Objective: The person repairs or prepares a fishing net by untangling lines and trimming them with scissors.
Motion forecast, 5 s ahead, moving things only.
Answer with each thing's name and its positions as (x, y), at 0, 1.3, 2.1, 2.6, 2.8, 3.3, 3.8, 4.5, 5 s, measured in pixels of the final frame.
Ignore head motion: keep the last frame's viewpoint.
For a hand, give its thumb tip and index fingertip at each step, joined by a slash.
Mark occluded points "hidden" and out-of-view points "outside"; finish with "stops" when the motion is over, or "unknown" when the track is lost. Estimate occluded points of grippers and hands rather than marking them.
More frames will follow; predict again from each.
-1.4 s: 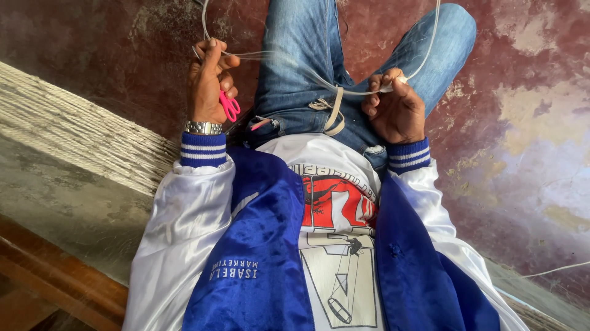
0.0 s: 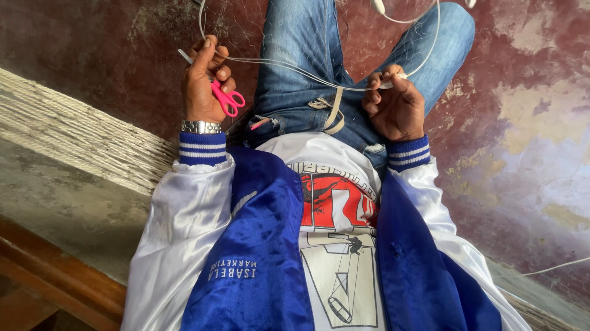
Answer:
pink-handled scissors: (218, 90) (219, 91) (233, 103) stops
fishing net with white float line: (309, 74) (305, 78) (314, 102) (322, 83) stops
left hand: (209, 43)/(212, 42) (211, 43)/(215, 41) (245, 78)/(244, 75) (240, 66)/(238, 63) stops
right hand: (394, 78)/(389, 78) (381, 100)/(386, 96) (387, 75)/(406, 68) (404, 73)/(415, 69) (408, 69)/(416, 70) (379, 73)/(408, 57) (399, 83)/(414, 58) (375, 74)/(410, 51) (400, 76)/(429, 43)

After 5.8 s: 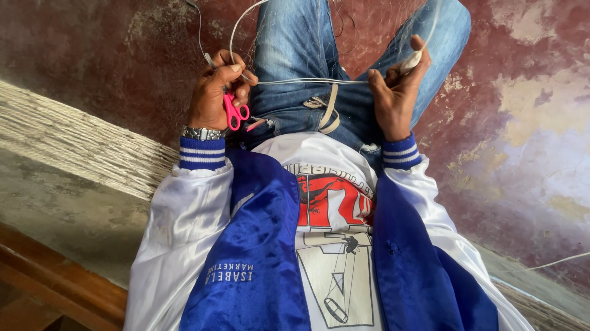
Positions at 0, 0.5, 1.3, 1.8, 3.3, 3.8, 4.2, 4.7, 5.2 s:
pink-handled scissors: (229, 101) (227, 100) (228, 101) (228, 101) (226, 97) (232, 103) (235, 107) (245, 100) (328, 119)
fishing net with white float line: (313, 80) (316, 74) (314, 77) (316, 76) (316, 73) (317, 85) (325, 84) (321, 67) (370, 103)
left hand: (239, 68)/(237, 67) (234, 64)/(230, 66) (236, 67)/(234, 68) (236, 66)/(233, 69) (223, 51)/(238, 51) (237, 60)/(249, 61) (246, 69)/(258, 70) (245, 54)/(257, 47) (372, 82)/(377, 70)
right hand: (372, 68)/(412, 40) (396, 76)/(410, 54) (385, 77)/(402, 53) (395, 80)/(404, 64) (405, 82)/(408, 66) (381, 73)/(409, 49) (404, 72)/(421, 49) (398, 79)/(408, 59) (403, 86)/(410, 68)

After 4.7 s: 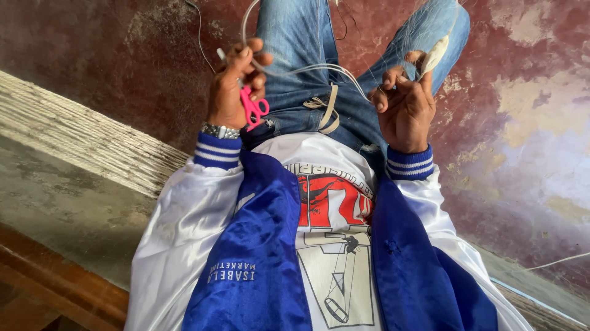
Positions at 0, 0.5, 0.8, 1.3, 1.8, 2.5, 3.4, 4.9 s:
pink-handled scissors: (247, 99) (329, 118) (323, 127) (324, 128) (322, 121) (327, 124) (366, 108) (296, 101)
fishing net with white float line: (323, 66) (372, 103) (374, 105) (359, 90) (358, 101) (369, 103) (411, 94) (369, 78)
left hand: (248, 53)/(259, 47) (374, 82)/(379, 69) (362, 96)/(361, 75) (356, 93)/(348, 79) (347, 78)/(341, 78) (353, 104)/(347, 70) (392, 87)/(395, 60) (293, 40)/(302, 69)
right hand: (399, 79)/(410, 59) (405, 85)/(412, 68) (420, 81)/(429, 65) (362, 92)/(381, 70) (369, 95)/(391, 72) (390, 89)/(411, 72) (435, 97)/(461, 79) (431, 78)/(444, 78)

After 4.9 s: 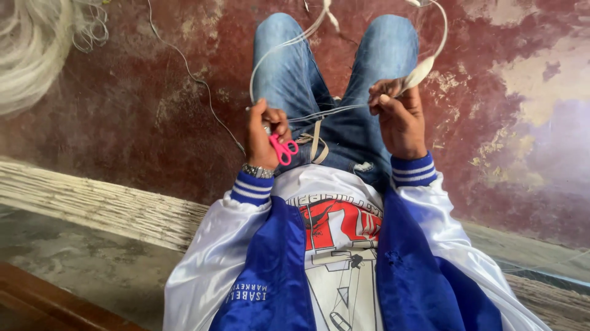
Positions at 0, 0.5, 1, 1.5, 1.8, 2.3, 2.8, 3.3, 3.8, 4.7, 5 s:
pink-handled scissors: (277, 145) (183, 155) (147, 172) (144, 173) (151, 169) (157, 168) (156, 170) (180, 157) (267, 157) (159, 159) (160, 158)
fishing net with white float line: (330, 111) (281, 127) (249, 146) (240, 147) (243, 149) (260, 132) (263, 133) (323, 142) (293, 135) (243, 122) (251, 130)
left hand: (262, 99)/(275, 119) (141, 127)/(163, 139) (98, 144)/(120, 163) (95, 141)/(116, 164) (111, 140)/(114, 147) (142, 141)/(130, 141) (138, 142)/(126, 143) (154, 125)/(155, 116) (269, 116)/(278, 106) (111, 141)/(112, 125) (112, 139)/(114, 122)
right hand: (382, 98)/(393, 94) (357, 110)/(362, 103) (341, 122)/(342, 115) (344, 115)/(345, 108) (341, 118)/(342, 113) (369, 96)/(376, 101) (373, 95)/(378, 90) (353, 117)/(346, 108) (331, 131)/(318, 128) (369, 88)/(361, 81) (365, 94)/(356, 96)

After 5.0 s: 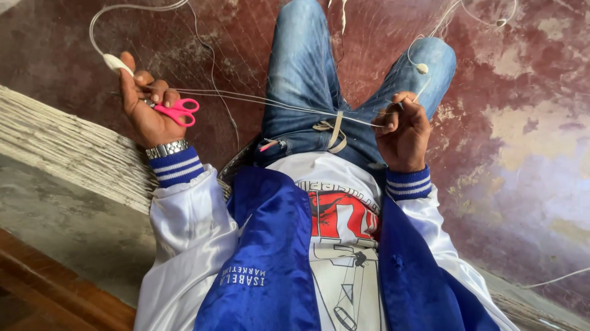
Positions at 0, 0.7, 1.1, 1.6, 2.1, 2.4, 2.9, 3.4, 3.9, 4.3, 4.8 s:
pink-handled scissors: (168, 109) (170, 110) (170, 116) (228, 116) (253, 128) (194, 113) (174, 113) stops
fishing net with white float line: (281, 105) (281, 107) (283, 112) (295, 120) (321, 113) (295, 108) (271, 111) (274, 102) (273, 102) (267, 106) (268, 107)
left hand: (121, 73)/(126, 55) (127, 73)/(134, 53) (122, 78)/(130, 60) (208, 71)/(221, 64) (228, 76)/(249, 77) (148, 74)/(165, 60) (123, 76)/(139, 58) (122, 76)/(132, 59) (124, 72)/(137, 57) (116, 77)/(127, 59) (119, 77)/(130, 62)
right hand: (405, 101)/(397, 100) (417, 112)/(407, 118) (417, 116)/(406, 126) (372, 141)/(355, 143) (399, 111)/(386, 104) (390, 106)/(385, 103) (360, 121)/(358, 115) (374, 109)/(370, 105) (375, 109)/(371, 105) (367, 115)/(364, 110) (365, 118)/(362, 113)

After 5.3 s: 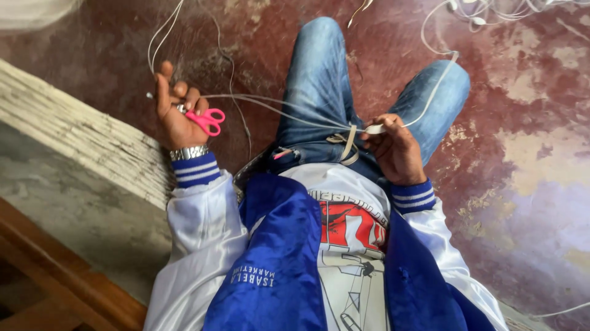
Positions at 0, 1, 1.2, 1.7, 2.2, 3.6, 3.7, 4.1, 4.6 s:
pink-handled scissors: (196, 118) (297, 144) (325, 134) (237, 105) (229, 114) (366, 30) (396, 64) (431, 172) (433, 175)
fishing net with white float line: (286, 109) (365, 127) (349, 140) (332, 104) (318, 106) (262, 41) (280, 45) (383, 66) (413, 72)
left hand: (156, 78)/(166, 64) (316, 137)/(310, 125) (335, 86)/(357, 89) (205, 62)/(219, 61) (192, 71)/(209, 69) (111, 33)/(128, 38) (147, 14)/(166, 25) outside/(337, 4) outside
right hand: (387, 121)/(377, 120) (382, 127)/(368, 116) (371, 142)/(353, 130) (432, 118)/(422, 101) (407, 117)/(391, 104) outside (429, 33)/(426, 59) (466, 159)/(462, 158) (468, 171)/(466, 167)

